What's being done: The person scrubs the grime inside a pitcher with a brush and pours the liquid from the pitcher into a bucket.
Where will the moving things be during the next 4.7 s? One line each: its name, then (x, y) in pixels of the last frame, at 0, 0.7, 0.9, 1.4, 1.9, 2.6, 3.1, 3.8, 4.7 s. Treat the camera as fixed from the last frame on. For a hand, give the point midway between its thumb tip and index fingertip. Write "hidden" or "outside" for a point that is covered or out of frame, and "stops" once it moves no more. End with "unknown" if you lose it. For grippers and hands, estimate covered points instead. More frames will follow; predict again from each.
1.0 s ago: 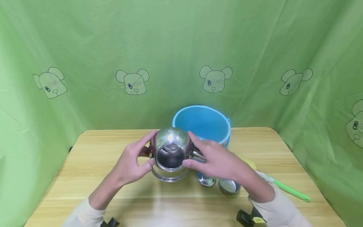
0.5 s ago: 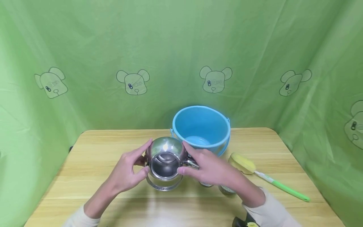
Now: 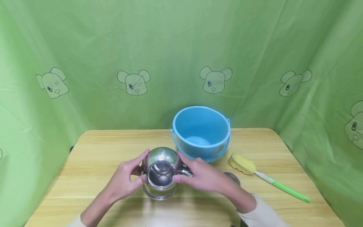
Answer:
round stainless steel pitcher: (162, 170) (161, 177) (162, 178) (163, 182) (164, 181) stops
left hand: (156, 162) (159, 169) (160, 170) (161, 171) (162, 169) (162, 167) (161, 166) (161, 165) (159, 167)
right hand: (183, 162) (182, 171) (182, 173) (184, 172) (184, 171) (185, 168) (184, 173) (184, 173) (185, 167)

